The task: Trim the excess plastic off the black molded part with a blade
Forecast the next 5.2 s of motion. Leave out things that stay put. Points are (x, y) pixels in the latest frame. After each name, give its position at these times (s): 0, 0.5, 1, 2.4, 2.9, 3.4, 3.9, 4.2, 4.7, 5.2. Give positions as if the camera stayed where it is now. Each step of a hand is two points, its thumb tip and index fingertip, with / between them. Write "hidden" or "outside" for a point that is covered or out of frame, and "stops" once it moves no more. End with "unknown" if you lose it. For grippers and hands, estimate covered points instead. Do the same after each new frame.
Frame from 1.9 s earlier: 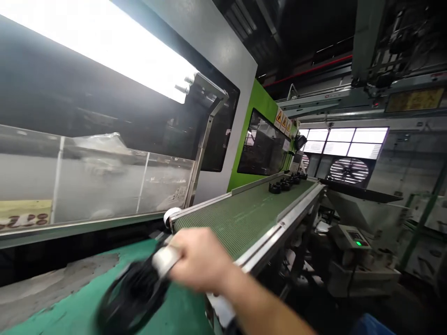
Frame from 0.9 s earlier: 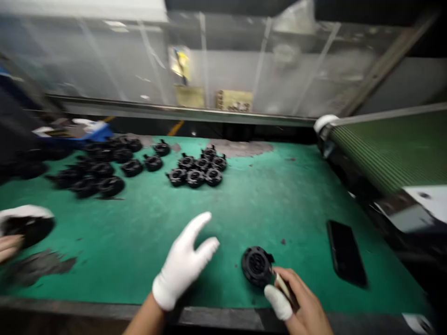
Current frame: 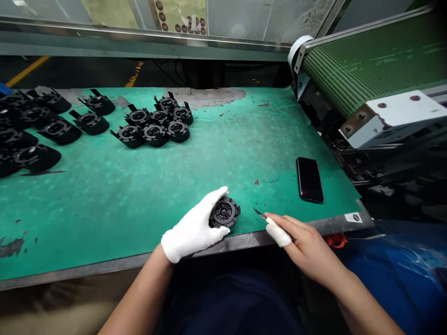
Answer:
black round molded plastic part: (225, 212) (226, 212) (210, 205) (190, 216) (192, 215) (200, 214) stops
small trimming knife: (267, 220) (252, 216) (258, 202) (214, 207) (223, 211) (219, 216) (221, 215) (220, 216) (216, 215) (215, 215)
left hand: (225, 228)/(226, 189) (235, 225)/(222, 189) (203, 213)/(205, 185) (205, 223)/(182, 194) (204, 230)/(181, 187) (219, 223)/(194, 196) (218, 220)/(193, 197) (216, 231)/(205, 194) (214, 226)/(197, 192) (214, 226)/(198, 191)
right hand: (279, 233)/(265, 218) (264, 221)/(250, 210) (270, 209)/(258, 202) (232, 193)/(222, 190) (236, 216)/(223, 210) (235, 223)/(223, 211) (237, 226)/(227, 211) (230, 219)/(223, 217) (227, 216)/(220, 216) (225, 217)/(220, 217)

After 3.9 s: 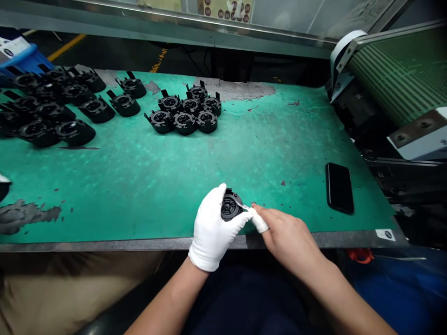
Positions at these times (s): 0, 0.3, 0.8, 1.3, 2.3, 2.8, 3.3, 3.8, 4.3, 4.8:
small trimming knife: (248, 209) (248, 210) (242, 208) (241, 208) (252, 201) (248, 213) (246, 208) (252, 215) (249, 196) (252, 212)
left hand: (248, 214)/(224, 186) (245, 225)/(237, 185) (243, 219)/(226, 182) (242, 219)/(228, 182) (250, 219)/(228, 183) (248, 217)/(229, 183) unknown
right hand: (266, 222)/(253, 206) (260, 215)/(251, 211) (256, 211)/(246, 210) (254, 212)/(246, 211) (262, 210)/(255, 208) (258, 222)/(252, 225) (266, 217)/(261, 220) (270, 217)/(266, 222) (264, 197)/(254, 195) (270, 219)/(257, 215)

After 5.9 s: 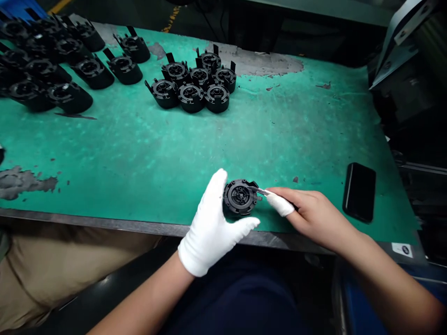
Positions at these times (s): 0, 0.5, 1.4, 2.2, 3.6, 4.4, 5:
small trimming knife: (265, 193) (260, 213) (258, 179) (262, 207) (255, 199) (266, 212) (264, 206)
left hand: (255, 222)/(224, 174) (259, 217)/(237, 180) (251, 237)/(230, 202) (256, 216)/(237, 178) (260, 214)/(239, 190) (262, 213)/(239, 189) (248, 224)/(247, 185)
right hand: (281, 205)/(264, 194) (277, 222)/(261, 213) (259, 195)/(251, 184) (275, 224)/(259, 211) (272, 211)/(262, 197) (278, 223)/(267, 209) (279, 212)/(268, 204)

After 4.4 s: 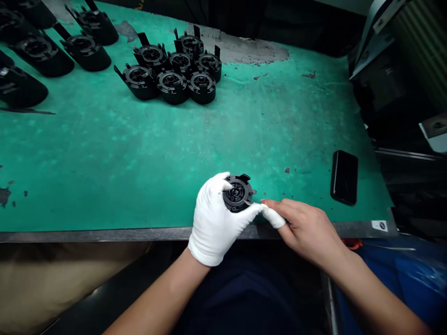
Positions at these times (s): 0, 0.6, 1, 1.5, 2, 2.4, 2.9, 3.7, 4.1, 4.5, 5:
small trimming knife: (261, 206) (260, 200) (254, 200) (261, 192) (256, 208) (258, 209) (255, 206) (258, 196) (258, 187) (258, 186) (255, 189)
left hand: (258, 207)/(233, 184) (245, 220)/(242, 180) (243, 219)/(245, 176) (256, 215)/(243, 179) (264, 215)/(242, 182) (265, 214)/(242, 182) (265, 214)/(243, 182) (253, 205)/(233, 167) (261, 211)/(237, 172) (263, 206)/(239, 174) (264, 205)/(242, 178)
right hand: (275, 216)/(262, 203) (275, 204)/(263, 198) (275, 202)/(257, 194) (278, 198)/(266, 190) (275, 222)/(256, 212) (274, 220)/(256, 212) (277, 216)/(259, 215) (277, 201)/(261, 193) (278, 192)/(262, 183) (273, 194)/(261, 184) (270, 198)/(259, 188)

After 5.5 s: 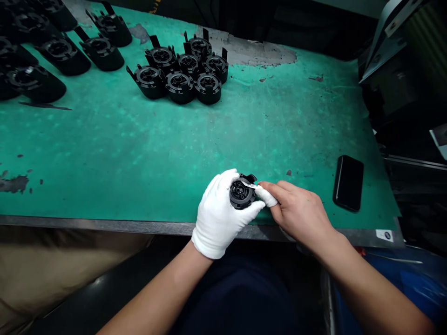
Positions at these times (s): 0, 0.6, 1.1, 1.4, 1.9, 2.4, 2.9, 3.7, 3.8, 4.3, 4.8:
black round molded plastic part: (242, 192) (242, 200) (244, 199) (245, 198) (236, 199) (235, 195) (241, 197) (214, 194) stops
small trimming knife: (254, 186) (261, 205) (260, 210) (257, 206) (253, 229) (234, 256) (293, 236) (248, 198) (238, 204) (251, 184) (240, 202)
left hand: (262, 204)/(241, 178) (253, 217)/(237, 172) (251, 216)/(252, 174) (249, 216)/(254, 175) (249, 212)/(227, 178) (251, 208)/(228, 174) (253, 209)/(237, 183) (225, 205)/(198, 164) (231, 210)/(208, 167) (226, 202)/(210, 168) (227, 203)/(210, 169)
right hand: (270, 196)/(259, 185) (275, 217)/(260, 208) (279, 219)/(261, 214) (280, 215)/(261, 212) (261, 241)/(250, 243) (240, 283)/(234, 284) (295, 241)/(273, 257) (263, 205)/(249, 195) (254, 211)/(240, 199) (266, 192)/(252, 182) (258, 208)/(242, 198)

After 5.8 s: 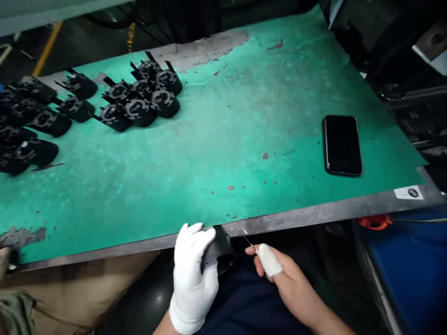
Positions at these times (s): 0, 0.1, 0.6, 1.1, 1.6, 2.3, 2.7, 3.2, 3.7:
black round molded plastic part: (219, 248) (221, 248) (221, 250) (221, 251) (223, 274) (211, 244) (211, 242) (211, 244) (213, 248)
small trimming knife: (254, 248) (240, 249) (233, 240) (244, 247) (238, 244) (229, 241) stops
left hand: (208, 252)/(215, 235) (209, 251)/(217, 235) (209, 256)/(216, 239) (209, 254)/(217, 238) outside/(193, 245) (216, 244)/(212, 227) (217, 243)/(214, 227) (218, 244)/(216, 229) (218, 246)/(219, 235)
right hand: (263, 255)/(247, 256) (252, 254)/(243, 262) (238, 241)/(249, 263) (236, 260)/(231, 242) (218, 273)/(208, 265) (235, 243)/(232, 262) (233, 240)/(234, 259) (235, 239)/(239, 260) (236, 240)/(240, 261)

